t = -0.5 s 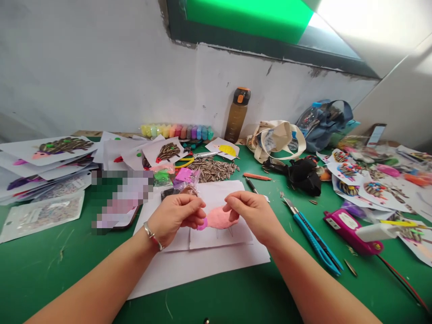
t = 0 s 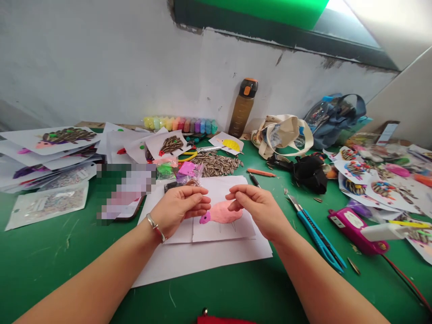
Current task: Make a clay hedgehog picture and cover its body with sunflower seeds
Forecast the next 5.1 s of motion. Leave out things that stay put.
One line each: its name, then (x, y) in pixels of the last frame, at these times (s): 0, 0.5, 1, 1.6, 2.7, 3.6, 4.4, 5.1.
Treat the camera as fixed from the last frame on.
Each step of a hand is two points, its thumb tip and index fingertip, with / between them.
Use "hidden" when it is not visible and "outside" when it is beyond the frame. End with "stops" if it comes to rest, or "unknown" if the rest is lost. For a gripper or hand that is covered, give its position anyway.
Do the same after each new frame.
left hand: (209, 194)/(208, 193) (212, 198)/(209, 196) (209, 198)/(208, 194) (197, 181)/(194, 185) (213, 197)/(209, 203) (213, 195)/(208, 203) (212, 196)/(207, 203) (221, 205)/(218, 213)
right hand: (236, 193)/(230, 192) (232, 198)/(226, 196) (230, 200)/(224, 199) (235, 191)/(235, 202) (230, 200)/(226, 196) (231, 198)/(231, 208) (230, 201)/(233, 210) (225, 210)/(218, 201)

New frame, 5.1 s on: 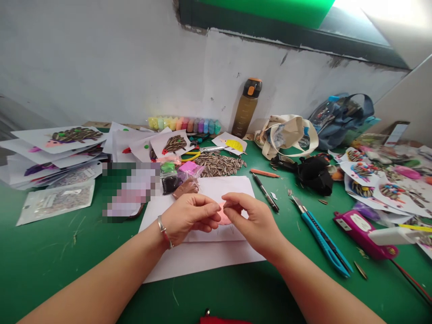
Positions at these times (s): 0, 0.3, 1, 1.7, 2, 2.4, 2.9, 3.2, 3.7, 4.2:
small brown clay piece: hidden (221, 209) (226, 207) hidden hidden hidden (230, 226) (231, 229) (232, 226) hidden
left hand: (224, 205)/(221, 212) (226, 206)/(223, 217) (222, 200)/(219, 209) (213, 199)/(213, 207) (213, 199)/(213, 207) (213, 199)/(213, 207) (215, 200)/(213, 207) stops
right hand: (228, 209)/(221, 200) (226, 212)/(211, 208) (232, 210)/(227, 211) (234, 222)/(239, 231) (235, 227)/(239, 236) (242, 233)/(239, 241) (246, 235)/(241, 245) (252, 238)/(244, 246) (246, 229)/(244, 241) (237, 219)/(239, 229)

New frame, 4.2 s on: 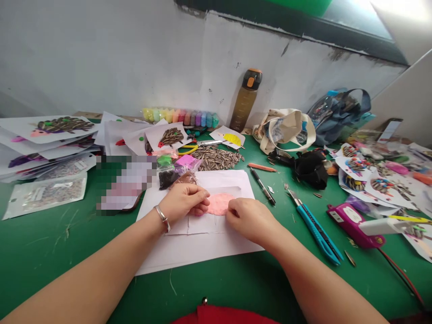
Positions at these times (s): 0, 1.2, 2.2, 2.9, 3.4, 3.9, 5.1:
right hand: (234, 212)/(236, 222) (232, 215)/(242, 223) (236, 215)/(246, 223) (234, 213)/(238, 223) (234, 212)/(237, 223) (233, 217)/(242, 224) (232, 215)/(242, 223)

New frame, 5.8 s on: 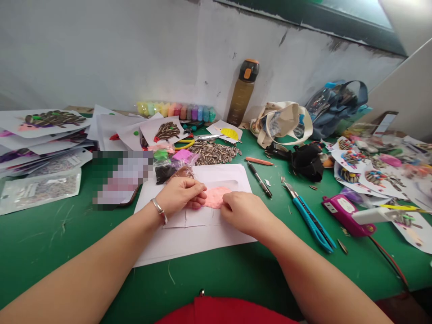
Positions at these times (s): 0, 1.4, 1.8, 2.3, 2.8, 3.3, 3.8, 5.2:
left hand: (214, 185)/(207, 192) (214, 185)/(207, 193) (213, 185)/(207, 192) (213, 185)/(207, 192) (206, 185)/(207, 185) (213, 190)/(218, 182) (208, 180)/(213, 192) (213, 184)/(213, 195)
right hand: (229, 206)/(232, 214) (230, 206)/(237, 217) (231, 209)/(238, 217) (231, 210)/(237, 217) (231, 197)/(234, 206) (210, 197)/(202, 197) (209, 183)/(199, 187) (208, 190)/(201, 181)

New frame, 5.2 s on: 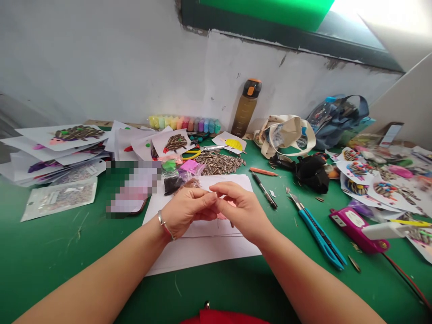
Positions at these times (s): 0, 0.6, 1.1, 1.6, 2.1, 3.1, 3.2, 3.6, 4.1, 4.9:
left hand: (221, 195)/(221, 206) (210, 181)/(213, 194) (211, 181)/(211, 193) (213, 187)/(212, 196) (209, 189)/(208, 194) (206, 198)/(209, 201) (207, 199)/(208, 202) stops
right hand: (216, 200)/(210, 192) (228, 187)/(224, 183) (227, 185)/(226, 191) (225, 188)/(225, 194) (225, 189)/(224, 192) (222, 199)/(216, 203) (225, 205)/(214, 203) (222, 219)/(212, 220) (224, 219)/(216, 224) (223, 223)/(213, 221)

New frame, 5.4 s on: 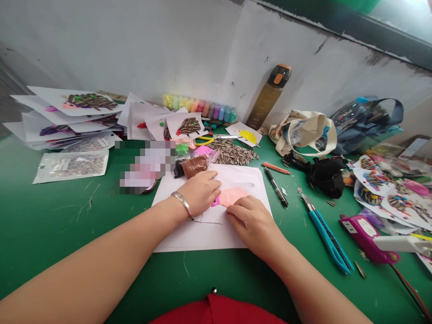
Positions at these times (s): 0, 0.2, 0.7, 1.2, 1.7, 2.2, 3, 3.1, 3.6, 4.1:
left hand: (221, 189)/(217, 194) (226, 194)/(225, 197) (230, 204)/(226, 203) (229, 203)/(227, 203) (230, 204)/(228, 202) (230, 200)/(230, 200) (230, 208)/(233, 198) (230, 209)/(233, 198) (230, 209)/(229, 201) (225, 199)/(231, 197)
right hand: (232, 213)/(226, 217) (233, 217)/(225, 215) (238, 225)/(230, 223) (240, 227)/(228, 223) (243, 224)/(235, 223) (242, 222)/(234, 219) (242, 222)/(236, 223) (240, 222)/(234, 224) (240, 225)/(235, 228) (241, 222)/(229, 221)

